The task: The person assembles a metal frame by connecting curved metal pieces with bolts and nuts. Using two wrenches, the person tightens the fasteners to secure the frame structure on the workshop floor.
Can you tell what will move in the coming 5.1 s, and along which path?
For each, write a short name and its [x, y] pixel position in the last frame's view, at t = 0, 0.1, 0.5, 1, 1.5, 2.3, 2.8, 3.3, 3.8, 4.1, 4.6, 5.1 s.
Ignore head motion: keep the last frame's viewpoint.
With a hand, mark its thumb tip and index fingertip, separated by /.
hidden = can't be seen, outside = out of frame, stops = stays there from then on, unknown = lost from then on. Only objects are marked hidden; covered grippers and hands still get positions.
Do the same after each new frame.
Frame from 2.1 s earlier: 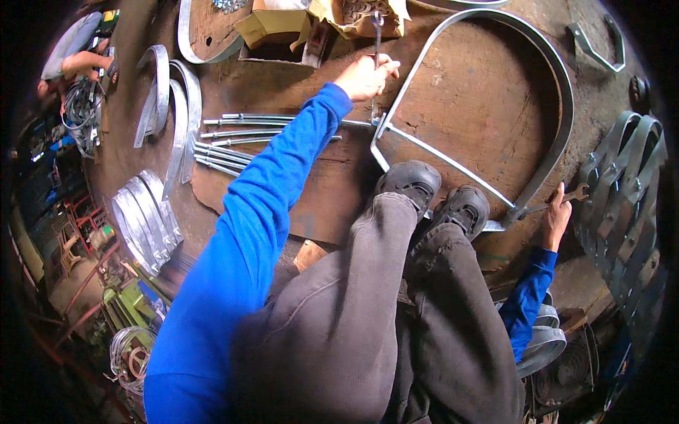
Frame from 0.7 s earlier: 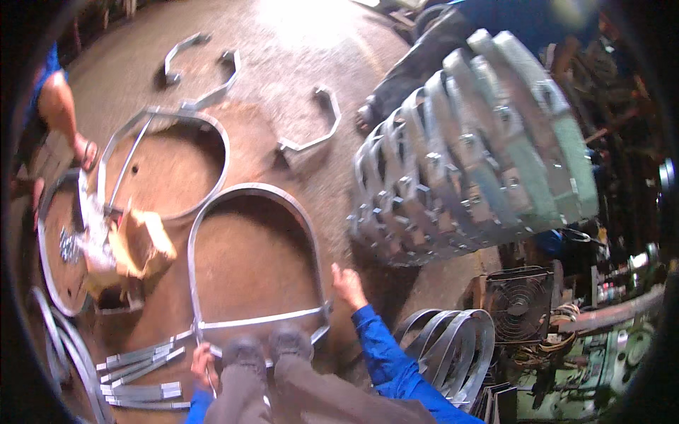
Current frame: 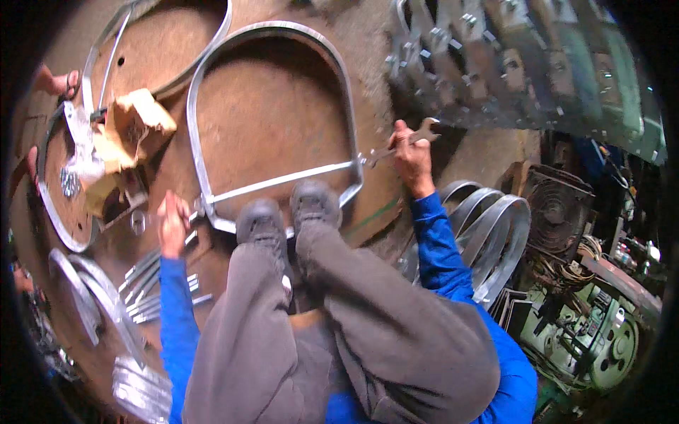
combination wrench with ring end: [168, 217] [161, 196] [181, 165] [185, 166] [185, 210] [189, 243] [178, 159] [183, 169] [181, 201] [191, 211] [208, 227] [226, 242]
open-ended wrench: [401, 144] [403, 159] [401, 191] [391, 181] [389, 175] [397, 138] [390, 172] [377, 158] [359, 133] [352, 105] [388, 154] [384, 120]
left hand: [174, 202]/[178, 218] [168, 177]/[172, 200] [191, 150]/[189, 174] [191, 146]/[193, 176] [192, 198]/[195, 210] [183, 235]/[194, 245] [188, 146]/[185, 176] [188, 153]/[198, 174] [198, 188]/[196, 178] [213, 207]/[212, 196] [223, 231]/[224, 228] [220, 233]/[221, 228]
right hand: [396, 129]/[390, 140] [398, 145]/[391, 158] [401, 185]/[391, 186] [388, 169]/[380, 178] [386, 161]/[384, 160] [412, 109]/[397, 120] [409, 173]/[400, 156] [402, 151]/[393, 135] [372, 108]/[362, 116] [351, 76]/[344, 89] [409, 130]/[387, 140] [363, 96]/[365, 87]

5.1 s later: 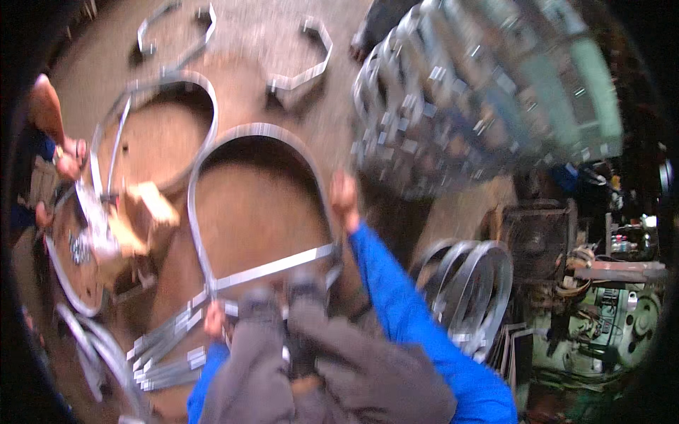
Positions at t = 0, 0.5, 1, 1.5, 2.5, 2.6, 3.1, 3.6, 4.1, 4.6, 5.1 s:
combination wrench with ring end: [221, 326] [215, 336] [214, 335] [216, 332] [218, 333] [218, 335] [183, 340] [180, 265] [258, 225] [305, 215] [299, 221]
open-ended wrench: [342, 207] [330, 215] [346, 243] [322, 207] [330, 210] [324, 207] [347, 220] [354, 248] [351, 243] [342, 249] [343, 233]
left hand: [214, 319]/[215, 315] [218, 324]/[216, 325] [216, 324]/[214, 326] [215, 323]/[214, 326] [221, 320]/[219, 323] [222, 320]/[218, 322] [184, 316]/[192, 323] [188, 249]/[192, 276] [275, 212]/[273, 238] [315, 203]/[313, 229] [308, 214]/[309, 235]
right hand: [321, 189]/[322, 180] [331, 173]/[329, 191] [363, 232]/[350, 236] [312, 166]/[310, 176] [327, 177]/[327, 189] [318, 166]/[320, 183] [361, 173]/[353, 185] [386, 230]/[369, 235] [380, 238]/[363, 239] [368, 256]/[352, 254] [358, 212]/[345, 221]

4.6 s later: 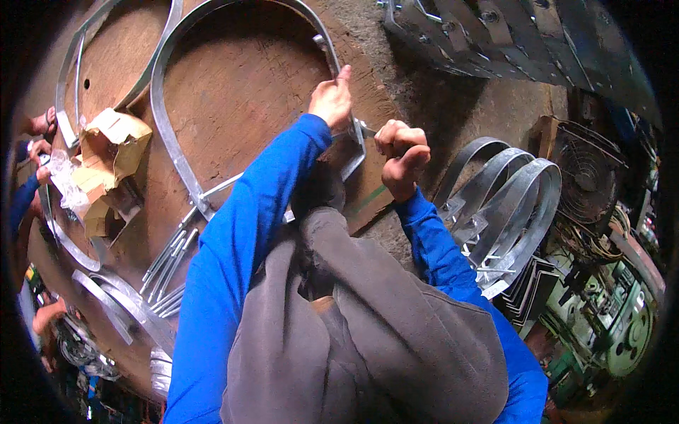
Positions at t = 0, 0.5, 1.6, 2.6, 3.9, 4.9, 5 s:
combination wrench with ring end: [335, 83] [326, 90] [348, 83] [239, 45] [187, 156] [222, 240] [223, 240]
open-ended wrench: [386, 136] [390, 111] [389, 131] [377, 100] [174, 210] [184, 191] [184, 199]
left hand: [350, 67]/[347, 101] [339, 82]/[341, 109] [356, 78]/[352, 95] [255, 40]/[261, 59] [180, 147]/[201, 162] [225, 224]/[220, 225] [226, 223]/[221, 224]
right hand: [426, 154]/[400, 144] [417, 84]/[394, 95] [415, 130]/[391, 127] [387, 24]/[369, 43] [166, 198]/[181, 191] [175, 151]/[188, 161] [174, 171]/[188, 173]

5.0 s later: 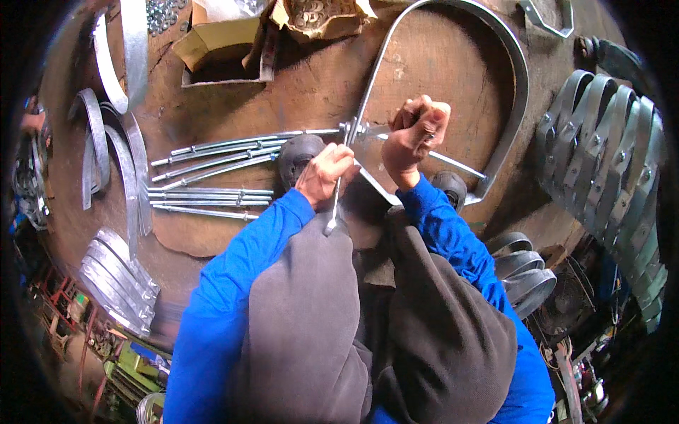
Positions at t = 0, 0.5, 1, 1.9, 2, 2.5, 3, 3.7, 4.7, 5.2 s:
combination wrench with ring end: [339, 180] [317, 140] [359, 72] [350, 125] [337, 175] [308, 92] [369, 74] [335, 176] [360, 76] [340, 176]
open-ended wrench: [401, 128] [384, 117] [383, 121] [390, 121] [390, 120] [390, 123] [388, 122] [387, 120] [385, 123] [384, 117]
left hand: [356, 168]/[350, 165] [343, 119]/[337, 131] [370, 73]/[359, 77] [358, 135]/[362, 124] [351, 167]/[351, 160] [341, 90]/[347, 97] [374, 68]/[370, 74] [348, 179]/[344, 177] [373, 67]/[362, 81] [358, 165]/[349, 169]
right hand: [443, 109]/[421, 114] [419, 94]/[400, 102] [414, 92]/[397, 100] [422, 95]/[402, 104] [421, 98]/[404, 104] [419, 95]/[403, 102] [416, 95]/[400, 99] [407, 94]/[393, 102] [409, 94]/[395, 98] [401, 83]/[390, 89]

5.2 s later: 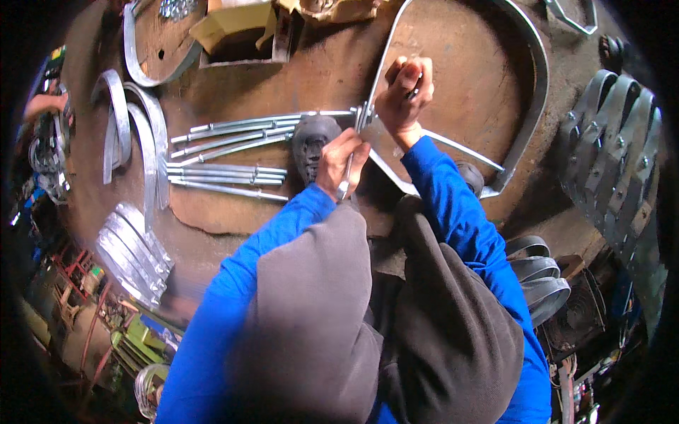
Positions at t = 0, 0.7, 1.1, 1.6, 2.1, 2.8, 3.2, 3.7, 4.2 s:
combination wrench with ring end: [351, 157] [324, 141] [456, 109] [509, 125] [507, 125] [503, 126] [478, 72] [453, 61] [453, 61]
open-ended wrench: [396, 98] [397, 61] [574, 216] [543, 200] [528, 142] [518, 128] [549, 147] [483, 67] [483, 67]
left hand: [369, 145]/[361, 150] [343, 125]/[338, 139] [487, 100]/[464, 129] [527, 121]/[510, 133] [527, 127]/[510, 139] [519, 130]/[507, 142] [497, 72]/[478, 76] [403, 124]/[389, 107] [387, 120]/[373, 111]
right hand: [411, 62]/[402, 70] [420, 32]/[414, 38] [606, 229]/[586, 212] [565, 208]/[544, 196] [559, 121]/[543, 120] [547, 102]/[530, 104] [577, 111]/[562, 104] [466, 133]/[475, 135] [462, 153]/[469, 151]

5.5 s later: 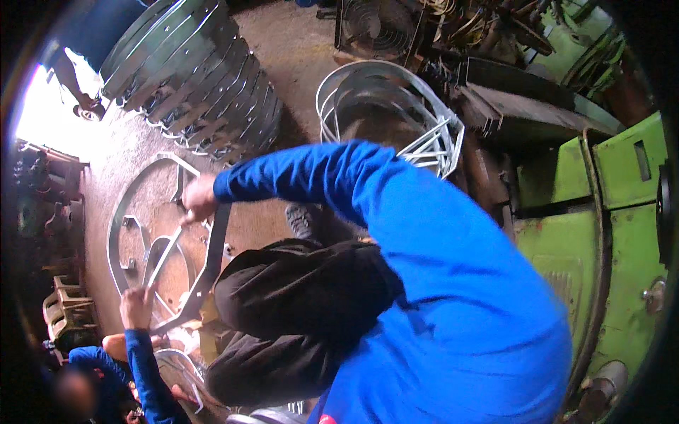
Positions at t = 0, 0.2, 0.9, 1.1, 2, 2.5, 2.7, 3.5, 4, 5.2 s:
D-shaped metal frame with cross rod: [168, 242] [164, 206] [392, 150] [406, 118] [404, 119] [388, 121] [378, 114] stops
D-shaped metal frame with cross rod: [168, 278] [168, 278] [168, 278] [168, 278] [168, 278] [168, 278] [164, 292] [118, 272] [176, 252] [239, 249]
left hand: [152, 286]/[146, 298] [131, 264]/[126, 272] [361, 173]/[321, 176] [383, 148]/[356, 147] [372, 146]/[368, 141] [192, 211]/[187, 210] [180, 262]/[175, 264] [88, 289]/[98, 289] [126, 322]/[147, 314] [226, 246]/[224, 254]
right hand: [184, 225]/[199, 207] [181, 196]/[195, 172] [449, 158]/[463, 154] [453, 145]/[464, 141] [436, 140]/[445, 136] [337, 154]/[340, 151] [295, 179]/[297, 177] [297, 203]/[301, 202] [201, 193]/[196, 176] [219, 233]/[222, 223]

